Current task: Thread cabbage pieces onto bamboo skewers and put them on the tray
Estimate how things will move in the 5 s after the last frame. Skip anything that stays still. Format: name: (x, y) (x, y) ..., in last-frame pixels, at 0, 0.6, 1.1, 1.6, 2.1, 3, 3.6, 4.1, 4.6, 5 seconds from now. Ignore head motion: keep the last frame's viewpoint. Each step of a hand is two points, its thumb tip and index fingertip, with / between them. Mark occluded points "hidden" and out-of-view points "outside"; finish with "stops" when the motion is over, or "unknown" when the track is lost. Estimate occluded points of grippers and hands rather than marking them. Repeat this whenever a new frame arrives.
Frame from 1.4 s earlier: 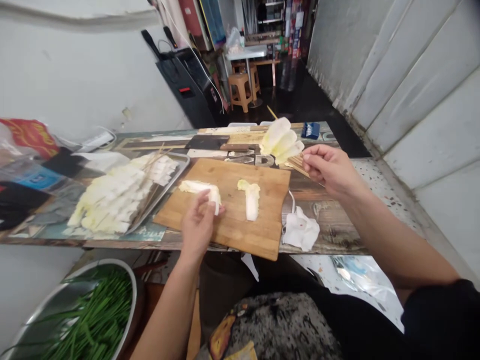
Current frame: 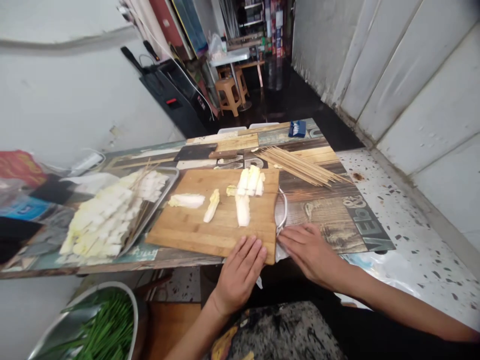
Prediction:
bamboo skewer with cabbage leaves: (251, 182) (252, 184) (254, 163) (245, 219) (242, 237) (254, 274) (253, 269) (260, 264) (265, 267) (264, 268)
small narrow cabbage piece: (211, 206) (214, 203) (213, 202) (202, 227) (216, 237) (213, 289) (216, 281) (225, 277) (226, 279) (229, 279)
left hand: (257, 265)/(268, 251) (201, 221)/(220, 211) (206, 199)/(209, 194) (199, 229)/(195, 226) (213, 251)/(205, 250) (206, 304)/(208, 291) (209, 301)/(210, 294) (212, 299)/(218, 287) (214, 312)/(221, 297) (217, 315)/(222, 296)
right hand: (288, 250)/(276, 244) (267, 191)/(268, 196) (275, 172)/(275, 174) (279, 217)/(260, 212) (299, 244)/(266, 236) (317, 269)/(281, 270) (316, 266)/(279, 267) (325, 269)/(287, 268) (330, 282)/(294, 277) (329, 285)/(292, 277)

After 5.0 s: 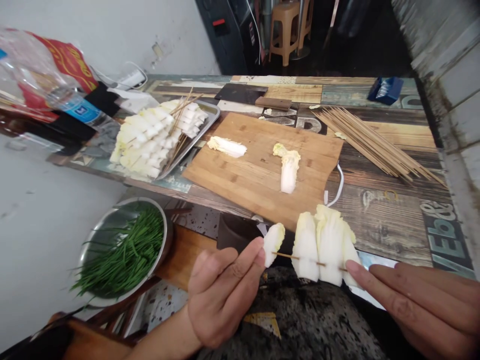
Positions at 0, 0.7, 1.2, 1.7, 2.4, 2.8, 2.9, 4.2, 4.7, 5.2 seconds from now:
bamboo skewer with cabbage leaves: (323, 250) (318, 251) (317, 250) (314, 249) (336, 180) (347, 172) (361, 166) (377, 156) (329, 173) (327, 174)
small narrow cabbage piece: (272, 244) (273, 248) (275, 249) (282, 252) (322, 155) (337, 146) (352, 140) (353, 138) (311, 163) (311, 161)
left hand: (252, 272)/(260, 257) (256, 277)/(265, 260) (260, 283)/(269, 264) (269, 286)/(278, 267) (236, 219)/(243, 207) (248, 213)/(255, 201) (247, 214)/(253, 205) (291, 192)/(305, 173) (332, 212)/(328, 171) (341, 211)/(328, 175)
right hand: (394, 298)/(353, 273) (383, 295)/(348, 269) (381, 297)/(340, 266) (375, 291)/(334, 265) (373, 202)/(376, 222) (383, 201)/(386, 215) (397, 197)/(395, 209) (391, 198)/(387, 171) (352, 207)/(336, 196) (352, 214)/(333, 197)

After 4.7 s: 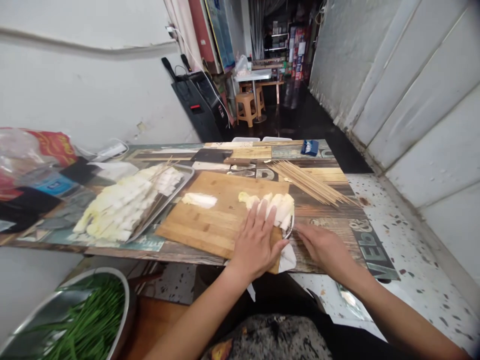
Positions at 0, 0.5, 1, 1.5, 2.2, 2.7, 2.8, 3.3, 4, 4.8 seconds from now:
bamboo skewer with cabbage leaves: (279, 210) (279, 210) (279, 211) (278, 211) (296, 210) (283, 215) (280, 216) (269, 234) (276, 243) (276, 245)
small narrow cabbage piece: (265, 204) (266, 203) (266, 203) (265, 203) (284, 201) (270, 207) (266, 209) (254, 231) (260, 241) (259, 242)
broad cabbage piece with yellow tip: (252, 207) (252, 207) (252, 207) (252, 207) (253, 207) (228, 194) (227, 204) (240, 232) (243, 235) (244, 234)
left hand: (286, 241)/(276, 209) (292, 239)/(280, 211) (292, 240)/(279, 212) (292, 239)/(279, 210) (254, 231)/(263, 224) (214, 196)/(216, 193) (217, 205)/(218, 204) (228, 256)/(236, 243) (232, 269)/(240, 257) (231, 274)/(242, 259)
right hand: (300, 234)/(289, 227) (302, 240)/(287, 228) (296, 238)/(286, 228) (294, 236)/(287, 231) (322, 232)/(314, 224) (317, 237)/(309, 228) (314, 238)/(305, 230) (301, 256)/(287, 249) (316, 265)/(297, 256) (320, 272)/(297, 260)

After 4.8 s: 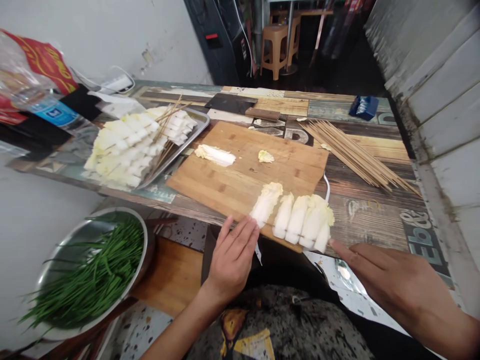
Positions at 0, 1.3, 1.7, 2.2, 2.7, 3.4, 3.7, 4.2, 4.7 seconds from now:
right hand: (360, 265)/(331, 247) (350, 267)/(324, 247) (360, 276)/(323, 248) (346, 269)/(320, 245) (349, 268)/(321, 242) unknown

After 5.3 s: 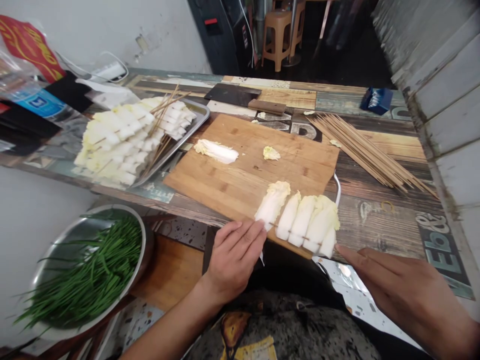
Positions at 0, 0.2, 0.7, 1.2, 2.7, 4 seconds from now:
bamboo skewer with cabbage leaves: (307, 224) (305, 223) (299, 219) (306, 229) (334, 310) (353, 325)
small narrow cabbage piece: (289, 215) (287, 215) (280, 212) (287, 220) (302, 286) (315, 293)
broad cabbage piece with yellow tip: (272, 204) (272, 204) (270, 203) (267, 214) (258, 282) (274, 285)
left hand: (255, 244)/(268, 234) (255, 243)/(268, 233) (253, 245)/(270, 232) (260, 225)/(248, 183) (273, 263)/(271, 267) (289, 273)/(289, 251)
right hand: (360, 272)/(335, 250) (353, 266)/(332, 247) (339, 261)/(320, 245) (374, 249)/(350, 243) (334, 286)/(296, 255) (352, 300)/(309, 266)

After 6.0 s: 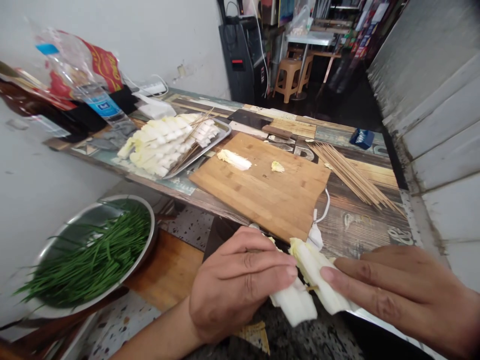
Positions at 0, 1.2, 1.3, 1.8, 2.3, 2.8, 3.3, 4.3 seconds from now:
bamboo skewer with cabbage leaves: (317, 280) (295, 245) (290, 237) (276, 190) (275, 192) (276, 194) (276, 193) (139, 82)
small narrow cabbage piece: (299, 298) (278, 238) (273, 230) (266, 186) (268, 187) (269, 188) (268, 187) (124, 79)
broad cabbage piece with yellow tip: (281, 290) (265, 236) (260, 227) (258, 180) (260, 182) (261, 182) (260, 181) (109, 78)
left hand: (284, 281)/(312, 286) (275, 224)/(276, 219) (270, 214)/(271, 209) (265, 210)/(263, 180) (287, 229)/(290, 199) (287, 232)/(287, 199) (287, 230)/(286, 198) (177, 216)/(167, 200)

